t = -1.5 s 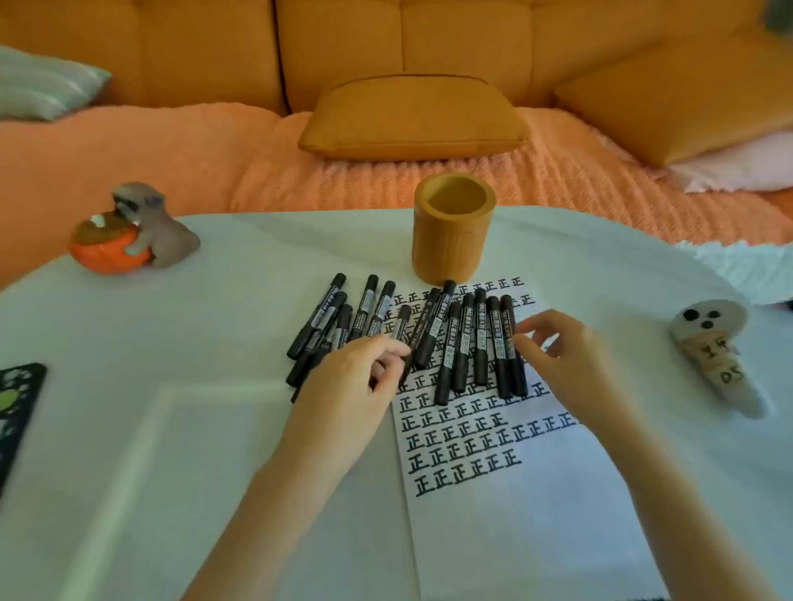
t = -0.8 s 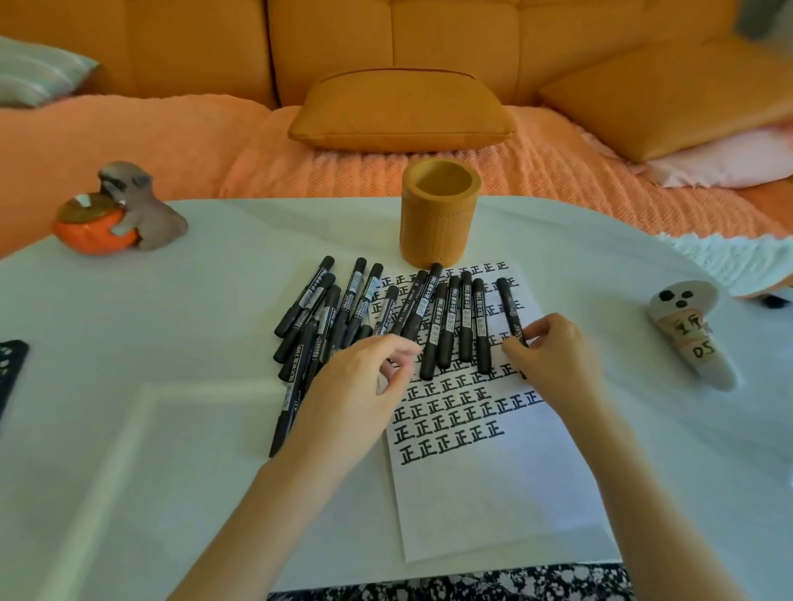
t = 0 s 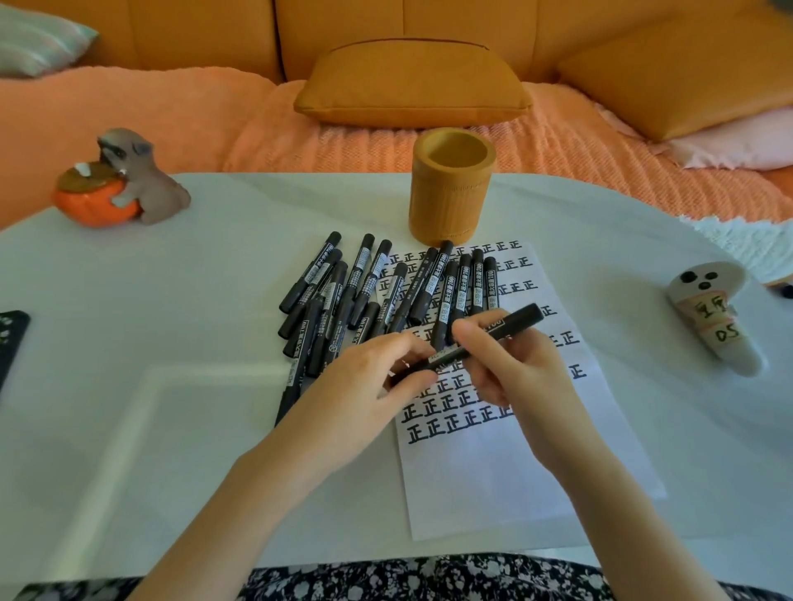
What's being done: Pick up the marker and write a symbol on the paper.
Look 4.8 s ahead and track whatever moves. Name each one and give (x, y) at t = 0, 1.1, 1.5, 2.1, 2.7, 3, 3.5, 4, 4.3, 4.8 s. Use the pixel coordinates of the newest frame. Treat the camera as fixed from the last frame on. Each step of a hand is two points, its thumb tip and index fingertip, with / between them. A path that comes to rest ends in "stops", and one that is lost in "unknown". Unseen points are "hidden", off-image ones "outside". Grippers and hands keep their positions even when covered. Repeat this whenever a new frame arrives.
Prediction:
black marker: (468, 344) (507, 366) (528, 419) (497, 427) (488, 430) (492, 427) (495, 427) (495, 429) stops
left hand: (440, 374)/(446, 359) (425, 375)/(431, 377) (415, 458)/(409, 422) (430, 475)/(411, 421) stops
right hand: (449, 326)/(457, 344) (494, 345)/(480, 347) (469, 402)/(497, 416) (443, 404)/(464, 435) (435, 407)/(460, 440) (441, 405)/(465, 439) (446, 404)/(467, 437) (445, 412)/(470, 443) (446, 409)/(469, 443) (437, 407)/(461, 441)

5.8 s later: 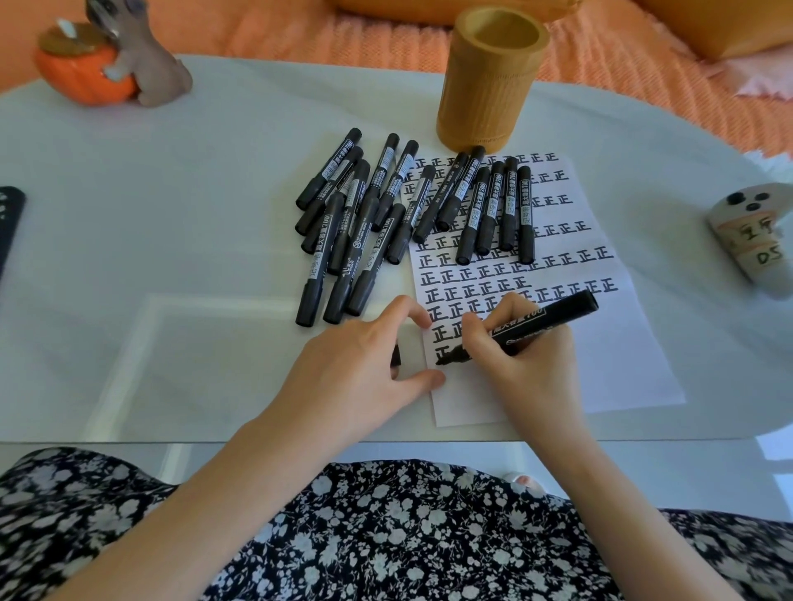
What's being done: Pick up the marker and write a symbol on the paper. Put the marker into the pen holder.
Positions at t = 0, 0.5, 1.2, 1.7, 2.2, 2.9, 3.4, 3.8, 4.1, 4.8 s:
black marker: (519, 330) (536, 326) (555, 304) (542, 291) (518, 298) (489, 251) (467, 196) outside outside (513, 15)
left hand: (455, 368)/(436, 320) (456, 369)/(436, 321) (449, 349)/(432, 305) (462, 344)/(439, 308) (473, 343)/(456, 324) (456, 282)/(449, 273) (452, 191)/(445, 230) (419, 218)/(431, 211) (413, 220)/(424, 212) (416, 226)/(428, 218)
right hand: (461, 314)/(485, 346) (484, 315)/(504, 340) (500, 273)/(521, 312) (503, 260)/(538, 300) (484, 274)/(518, 314) (479, 243)/(478, 320) (466, 206)/(465, 189) outside outside (514, 193)/(534, 208)

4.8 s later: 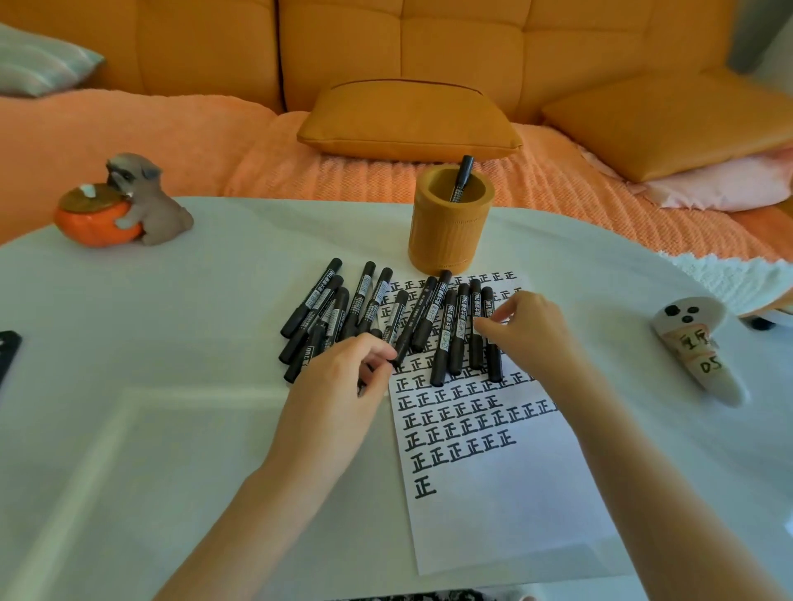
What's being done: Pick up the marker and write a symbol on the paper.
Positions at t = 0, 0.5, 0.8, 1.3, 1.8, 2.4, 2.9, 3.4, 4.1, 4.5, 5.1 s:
black marker: (491, 335) (516, 331) (482, 396) (480, 417) (483, 430) (527, 443) (518, 450) stops
left hand: (390, 360)/(400, 352) (408, 369)/(414, 364) (466, 433)/(463, 395) (457, 431)/(472, 438) (464, 439)/(486, 433) (424, 447)/(430, 413) (421, 455)/(418, 431) stops
right hand: (478, 316)/(498, 325) (506, 333)/(517, 356) (454, 405)/(460, 415) (446, 412)/(448, 445) (447, 413)/(458, 449) (472, 420)/(483, 451) (461, 425)/(478, 463) (451, 428)/(474, 470) (462, 425)/(480, 463) (458, 433)/(482, 471) (458, 431)/(483, 469)

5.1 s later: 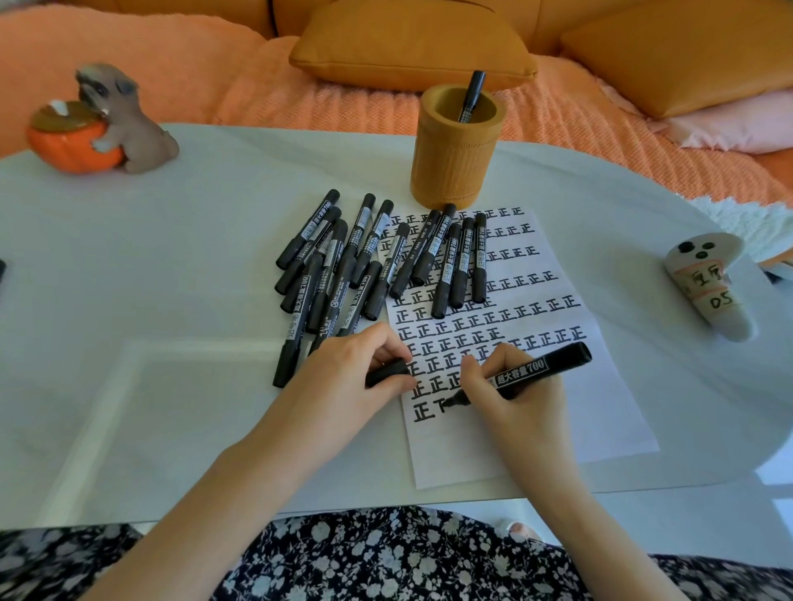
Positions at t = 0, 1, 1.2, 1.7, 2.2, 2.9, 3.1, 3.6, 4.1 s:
black marker: (518, 377) (512, 380) (512, 380) (511, 382) (521, 378) (536, 368) (548, 341) (530, 331) (493, 338)
left hand: (421, 380)/(417, 360) (422, 381)/(419, 360) (421, 381)/(418, 361) (421, 381)/(418, 361) (422, 382)/(417, 360) (423, 381)/(422, 360) (433, 369)/(438, 344) (454, 369)/(434, 342) (460, 370)/(441, 353)
right hand: (459, 358)/(482, 395) (451, 360)/(475, 397) (452, 364)/(477, 399) (449, 366)/(473, 401) (468, 365)/(492, 400) (476, 346)/(498, 386) (514, 304)/(494, 347) (498, 301)/(508, 347) (468, 309)/(498, 348)

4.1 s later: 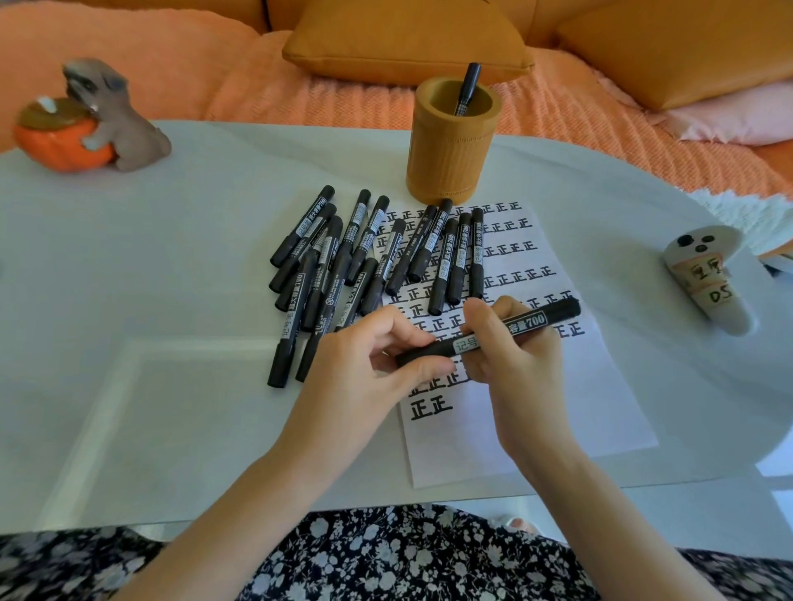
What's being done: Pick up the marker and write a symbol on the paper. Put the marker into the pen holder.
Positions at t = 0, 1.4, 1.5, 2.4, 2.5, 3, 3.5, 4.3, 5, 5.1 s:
black marker: (489, 335) (459, 256) (481, 202) (456, 90) (450, 87) stops
black marker: (476, 253) (476, 253) (476, 253) (476, 253) (476, 253) (488, 248) (489, 288) (506, 329) (565, 329) (570, 338)
left hand: (456, 368)/(438, 351) (424, 277)/(430, 293) (417, 288)/(424, 295) (413, 290)/(423, 283) (411, 290)/(423, 283) (414, 300)/(424, 289) (476, 353)/(463, 314) (476, 364)/(472, 358) (458, 356)/(464, 336) (423, 337)/(449, 313)
right hand: (465, 306)/(495, 345) (450, 269)/(459, 254) (463, 217)/(477, 206) (472, 65)/(495, 50) (490, 83)/(495, 77) (479, 264)/(501, 273) (456, 333)/(455, 330) (460, 336)/(469, 380) (525, 329)/(529, 342) (529, 330)/(519, 327)

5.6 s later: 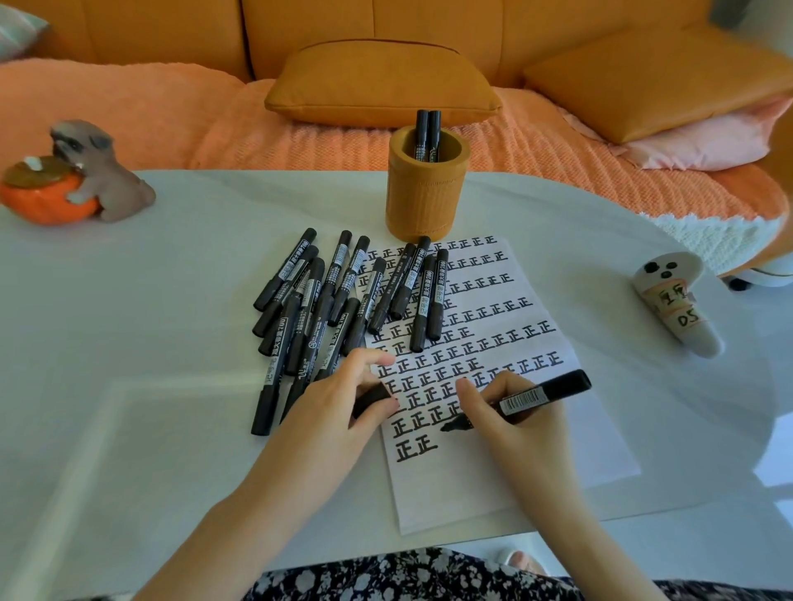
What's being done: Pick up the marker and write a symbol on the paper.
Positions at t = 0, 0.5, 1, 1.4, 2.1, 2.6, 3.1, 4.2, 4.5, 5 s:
black marker: (518, 403) (510, 406) (515, 405) (511, 408) (514, 407) (513, 408) (509, 410) (518, 408) (520, 406) (534, 370)
left hand: (403, 397)/(404, 356) (404, 398)/(404, 358) (404, 396)/(406, 358) (405, 397)/(407, 357) (404, 395)/(408, 357) (405, 395)/(407, 357) (405, 394)/(407, 356) (404, 396)/(406, 359) (405, 396)/(409, 358) (424, 411)/(407, 381)
right hand: (457, 380)/(481, 418) (449, 382)/(473, 422) (463, 383)/(486, 421) (458, 384)/(480, 423) (460, 388)/(484, 425) (457, 387)/(476, 424) (454, 393)/(480, 429) (467, 401)/(491, 430) (472, 400)/(493, 429) (492, 329)/(482, 367)

